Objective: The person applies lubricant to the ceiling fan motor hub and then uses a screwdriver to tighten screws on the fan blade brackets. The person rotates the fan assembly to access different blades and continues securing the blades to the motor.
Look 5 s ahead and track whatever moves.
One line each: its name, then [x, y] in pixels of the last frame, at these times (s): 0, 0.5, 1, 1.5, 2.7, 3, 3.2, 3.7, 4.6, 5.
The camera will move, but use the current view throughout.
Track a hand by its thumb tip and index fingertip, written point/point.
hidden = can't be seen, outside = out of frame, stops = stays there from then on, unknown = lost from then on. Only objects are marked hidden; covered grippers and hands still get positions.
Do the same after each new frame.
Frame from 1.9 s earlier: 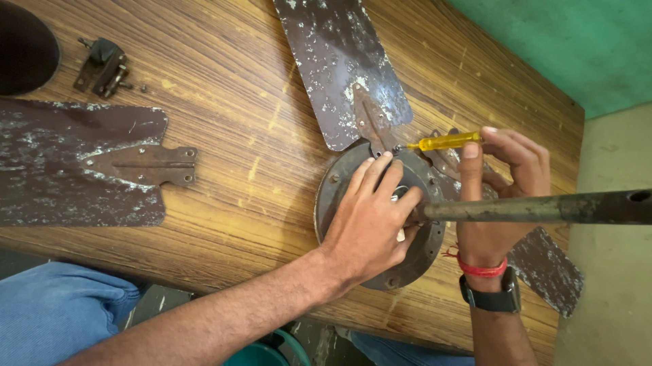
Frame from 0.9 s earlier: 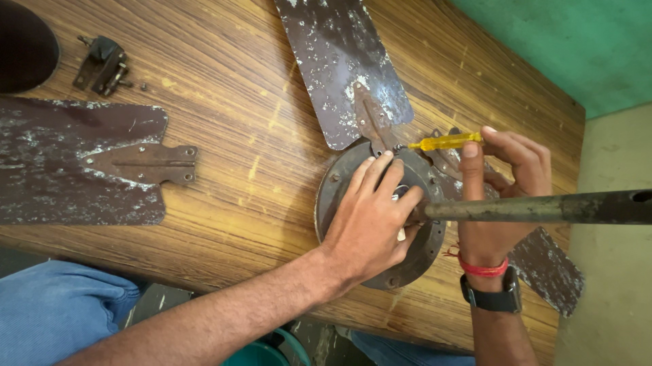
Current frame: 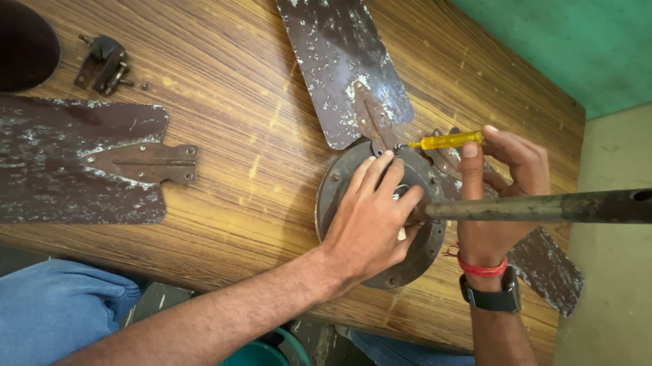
yellow screwdriver: [447, 140] [447, 141] [449, 140] [450, 140] [451, 140] [451, 140] [450, 140] [453, 141] [483, 181] [490, 170]
right hand: [471, 143]/[487, 135] [472, 143]/[486, 132] [475, 143]/[489, 132] [477, 150]/[495, 132] [474, 144]/[491, 135] [474, 149]/[493, 133] [472, 143]/[490, 134] [476, 146]/[497, 134] [503, 170]/[500, 148] [490, 169]/[494, 147]

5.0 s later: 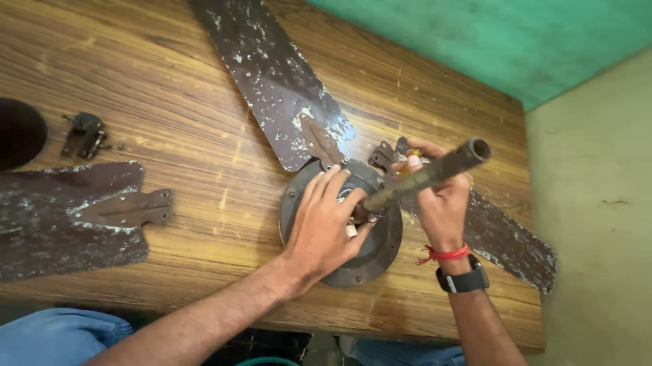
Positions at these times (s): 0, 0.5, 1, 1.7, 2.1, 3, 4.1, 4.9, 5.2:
yellow screwdriver: [412, 163] [423, 189] [424, 200] [427, 197] [427, 203] [429, 239] [435, 245] [416, 221] [433, 215]
left hand: [366, 225]/[362, 195] [371, 222]/[359, 190] [380, 245]/[359, 185] [338, 164]/[352, 153] [344, 166]/[354, 158] [341, 151]/[342, 148] [351, 136]/[346, 132] [417, 170]/[404, 163] [392, 127]/[378, 131]
right hand: [411, 162]/[410, 145] [439, 172]/[447, 153] [433, 177]/[433, 161] [416, 184]/[415, 169] [419, 189]/[413, 175] [424, 210]/[420, 194] [432, 219]/[427, 203] [421, 184]/[403, 172] [432, 192]/[423, 189]

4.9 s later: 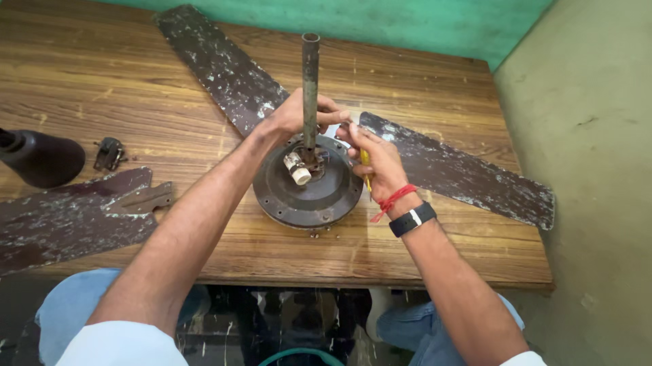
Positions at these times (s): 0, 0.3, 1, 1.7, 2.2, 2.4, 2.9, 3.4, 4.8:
yellow screwdriver: [365, 160] [381, 154] [382, 174] [383, 175] [399, 180] hidden hidden hidden hidden
worn brown fan blade: [224, 71] [224, 71] [226, 75] [177, 79] [159, 78] stops
left hand: [347, 117]/[344, 119] [323, 94]/[319, 103] [247, 124]/[246, 126] [230, 127]/[225, 120] [225, 166]/[219, 161] [245, 226]/[232, 175] [243, 231]/[236, 172] [246, 200]/[233, 170] [244, 193]/[229, 161]
right hand: [354, 126]/[344, 125] [372, 135]/[368, 137] [370, 180]/[371, 175] [371, 187]/[373, 176] [381, 193]/[386, 178] [380, 215]/[389, 195] [374, 234]/[390, 203] [373, 227]/[390, 205] [372, 232]/[390, 208]

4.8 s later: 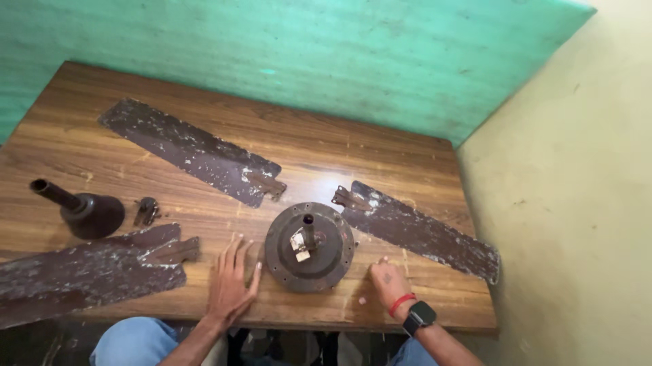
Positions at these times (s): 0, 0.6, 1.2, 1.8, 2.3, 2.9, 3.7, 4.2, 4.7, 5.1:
yellow screwdriver: hidden hidden [355, 313] [372, 269] [377, 287] hidden hidden hidden hidden hidden
fan motor with downrod: [309, 246] [313, 254] [315, 250] [313, 247] [314, 246] [312, 230] [323, 240] [320, 237] stops
left hand: [259, 267]/[249, 239] [314, 235]/[311, 221] [321, 217]/[321, 206] [316, 213]/[315, 202] [321, 222]/[319, 208] [316, 205]/[316, 197] [358, 198]/[377, 180] [341, 191]/[343, 177] [346, 186]/[307, 184] [333, 175]/[335, 164]
right hand: [361, 299]/[377, 278] [352, 302]/[361, 284] [337, 307]/[340, 299] [360, 262]/[363, 258] [357, 283]/[369, 267] [359, 317]/[372, 295] stops

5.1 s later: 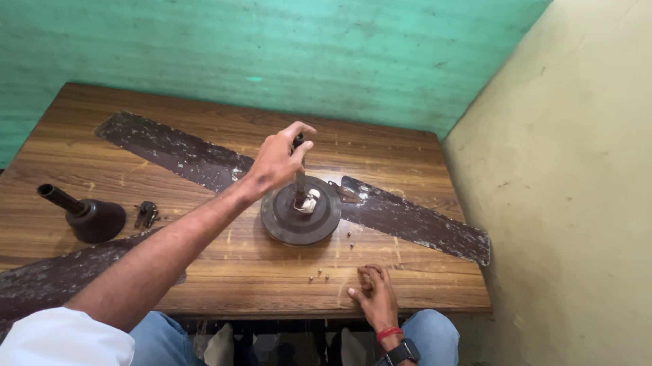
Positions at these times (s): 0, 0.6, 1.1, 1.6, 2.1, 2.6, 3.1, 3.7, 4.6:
fan motor with downrod: [301, 209] [303, 207] [304, 200] [305, 201] [304, 196] [303, 193] stops
left hand: [309, 145]/[311, 137] [318, 157]/[298, 144] [313, 160]/[316, 151] [319, 150]/[307, 141] [314, 150]/[309, 139] [314, 152]/[315, 129] [320, 149]/[303, 146] [323, 147]/[302, 140] [326, 143]/[307, 123]

